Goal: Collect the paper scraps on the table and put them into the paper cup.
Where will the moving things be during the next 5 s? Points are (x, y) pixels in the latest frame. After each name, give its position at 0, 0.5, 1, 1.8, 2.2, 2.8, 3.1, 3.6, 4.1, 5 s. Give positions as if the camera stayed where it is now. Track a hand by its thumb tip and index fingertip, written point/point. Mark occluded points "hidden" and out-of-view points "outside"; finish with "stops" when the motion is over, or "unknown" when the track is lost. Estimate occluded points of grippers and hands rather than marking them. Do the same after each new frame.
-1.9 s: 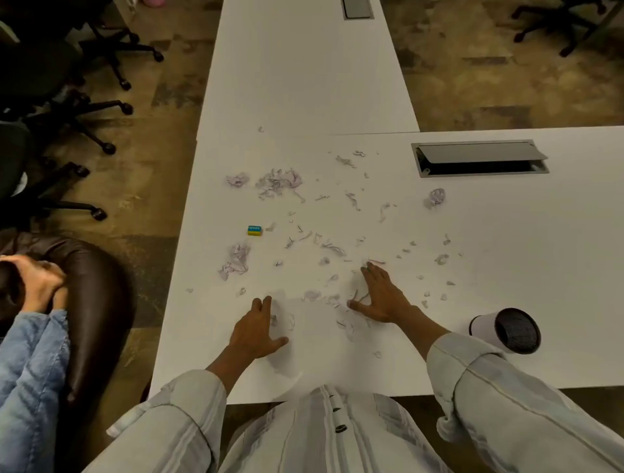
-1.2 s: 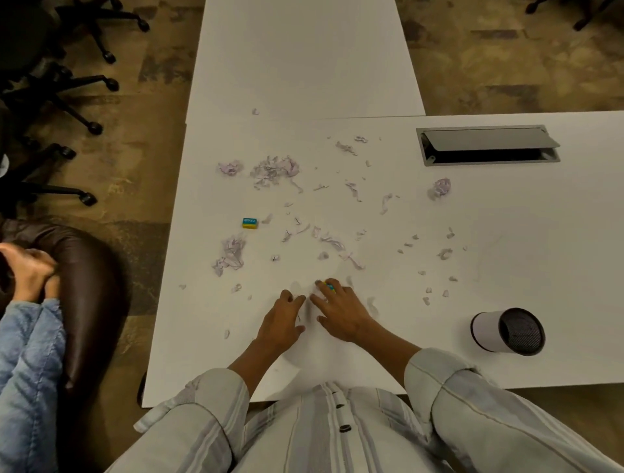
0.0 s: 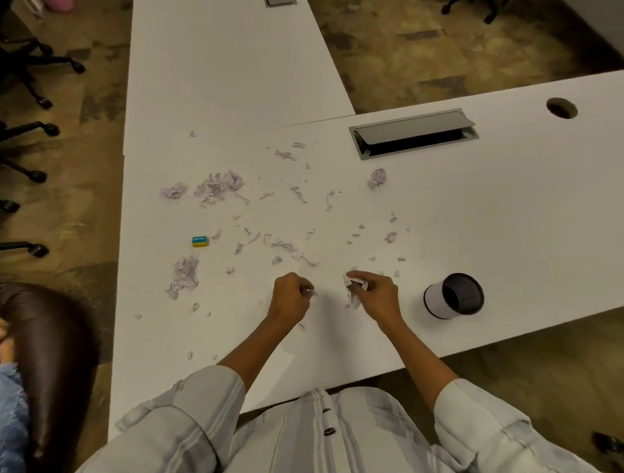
small bunch of paper scraps: (353, 290) (461, 291) stops
clump of crumpled paper scraps: (218, 186) (218, 186) (218, 186) (218, 186) (218, 186) (218, 186) (218, 186) (218, 186) (218, 186) (238, 187)
left hand: (309, 292)/(309, 289) (445, 282)/(445, 278) (456, 297)/(454, 270) (365, 295)/(366, 284) (332, 288)/(327, 277) (206, 295)/(171, 264) (211, 296)/(179, 263) (227, 252)/(200, 231) (203, 210)/(166, 197) (242, 193)/(238, 177)
right hand: (352, 284)/(350, 276) (464, 283)/(464, 275) (482, 287)/(485, 278) (466, 303)/(465, 298) (451, 282)/(467, 260) (375, 267)/(406, 251) (353, 263)/(380, 252) (361, 227)/(385, 218) (299, 238)/(318, 221) (291, 208)/(304, 195)

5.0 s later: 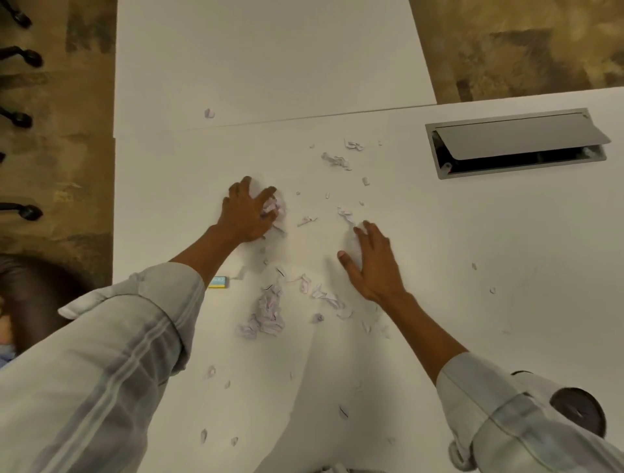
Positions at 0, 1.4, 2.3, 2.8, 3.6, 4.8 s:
clump of crumpled paper scraps: (268, 204) (268, 260) (565, 397) (601, 426) (581, 413) (576, 425)
crumpled paper ball: hidden (321, 313) (603, 423) (585, 437) hidden hidden
left hand: (275, 215)/(270, 190) (267, 266)/(271, 255) (568, 405)/(570, 389) (605, 423)/(604, 409) (562, 437)/(573, 381) (436, 386)/(443, 363)
right hand: (343, 253)/(359, 229) (309, 327)/(313, 310) (585, 424)/(600, 415) (597, 447)/outside (587, 421)/(578, 407) (607, 392)/(608, 387)

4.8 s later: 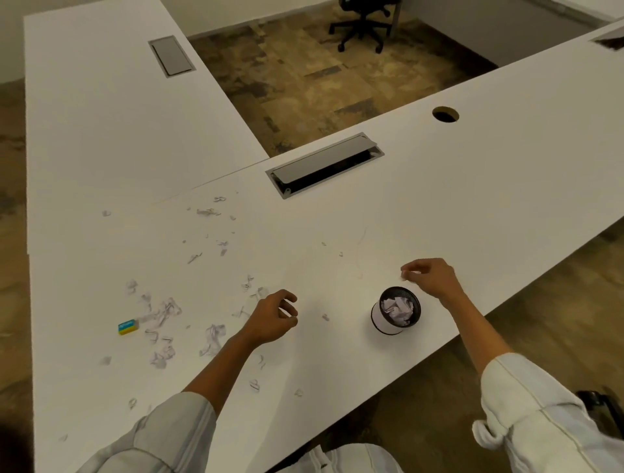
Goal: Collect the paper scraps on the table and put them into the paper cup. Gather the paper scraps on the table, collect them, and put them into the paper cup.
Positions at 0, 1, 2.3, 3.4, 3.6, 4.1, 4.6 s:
left hand: (294, 320)/(296, 303) (164, 432)/(118, 435) (137, 390)/(155, 399) (63, 426)/(131, 410) (84, 396)/(154, 382) (115, 393)/(181, 393) (32, 433)/(46, 457)
right hand: (402, 276)/(401, 273) (297, 328)/(298, 316) (260, 344)/(263, 338) (236, 366)/(232, 373) (202, 357)/(195, 361) (213, 372)/(203, 382) (318, 283)/(317, 284)

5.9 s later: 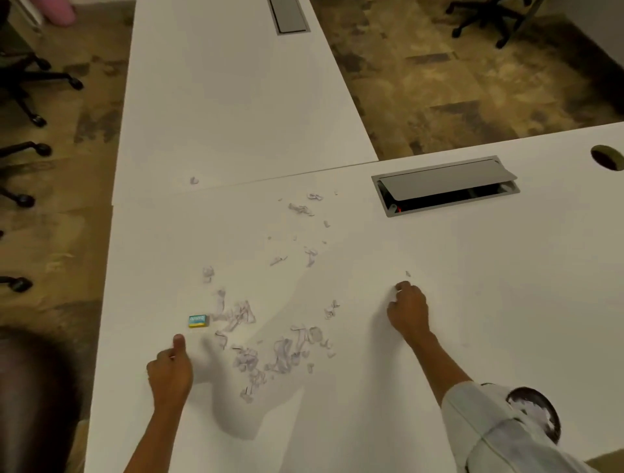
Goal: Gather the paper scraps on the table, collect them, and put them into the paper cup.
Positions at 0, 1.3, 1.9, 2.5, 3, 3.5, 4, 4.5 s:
left hand: (175, 338)/(179, 357) (177, 230)/(172, 237) (196, 187)/(203, 175) (220, 256)/(225, 252) (234, 280)/(201, 269) (230, 267)/(199, 243) (244, 325)/(211, 293) (248, 350)/(202, 307)
right hand: (398, 307)/(398, 291) (331, 200)/(341, 194) (282, 200)/(295, 194) (281, 284)/(284, 277) (297, 251)/(304, 240) (266, 211)/(280, 190) (256, 308)/(267, 276) (282, 266)/(285, 236)

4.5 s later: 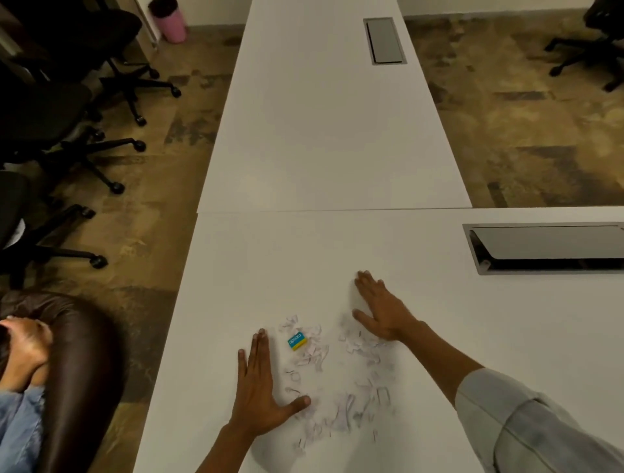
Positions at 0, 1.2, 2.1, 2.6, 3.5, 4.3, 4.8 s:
blue and yellow eraser: (297, 340) (314, 384) (310, 385) (310, 385) (306, 377) hidden hidden
pile of shredded paper scraps: (336, 385) (326, 402) (331, 402) (331, 402) (323, 395) (334, 389) (509, 470)
left hand: (309, 399)/(267, 337) (338, 455)/(302, 383) outside/(256, 400) outside/(262, 396) (324, 429)/(323, 365) (310, 392)/(315, 378) (469, 441)/(485, 446)
right hand: (354, 309)/(360, 276) (350, 401)/(344, 363) (378, 417)/(414, 388) (361, 441)/(394, 399) (329, 428)/(330, 366) (363, 417)/(356, 399) outside

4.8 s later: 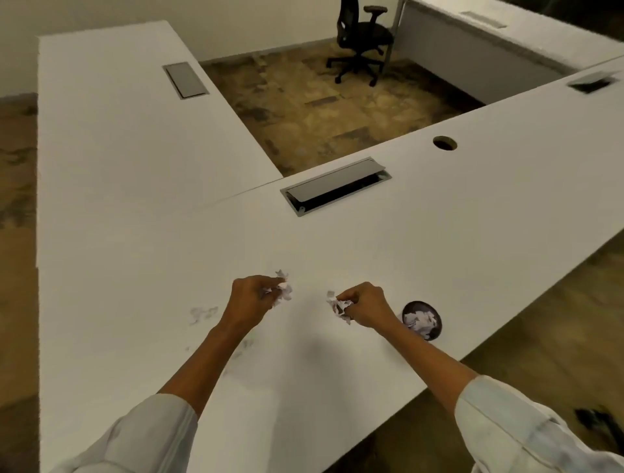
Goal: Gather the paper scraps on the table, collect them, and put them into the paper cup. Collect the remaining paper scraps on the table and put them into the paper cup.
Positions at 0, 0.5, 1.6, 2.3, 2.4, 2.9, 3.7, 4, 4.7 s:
pile of shredded paper scraps: (310, 297) (418, 316) (420, 320) (412, 325) (409, 326) (417, 325) (423, 319) stops
tiny paper bits: (216, 330) (216, 330) (216, 330) (216, 330) (216, 330) (216, 330) (216, 330) (216, 330) (215, 360)
left hand: (279, 291)/(286, 288) (413, 314)/(414, 306) (413, 320)/(409, 307) (417, 322)/(406, 306) (408, 318)/(398, 302) (348, 311)/(339, 303) (227, 420)/(184, 405) (242, 392)/(215, 373) (213, 381)/(173, 336)
right hand: (348, 312)/(338, 310) (429, 325)/(425, 311) (439, 314)/(432, 304) (418, 324)/(416, 319) (418, 324)/(417, 319) (421, 308)/(416, 305) (333, 354)/(359, 333) (261, 360)/(284, 327) (202, 338)/(188, 319)

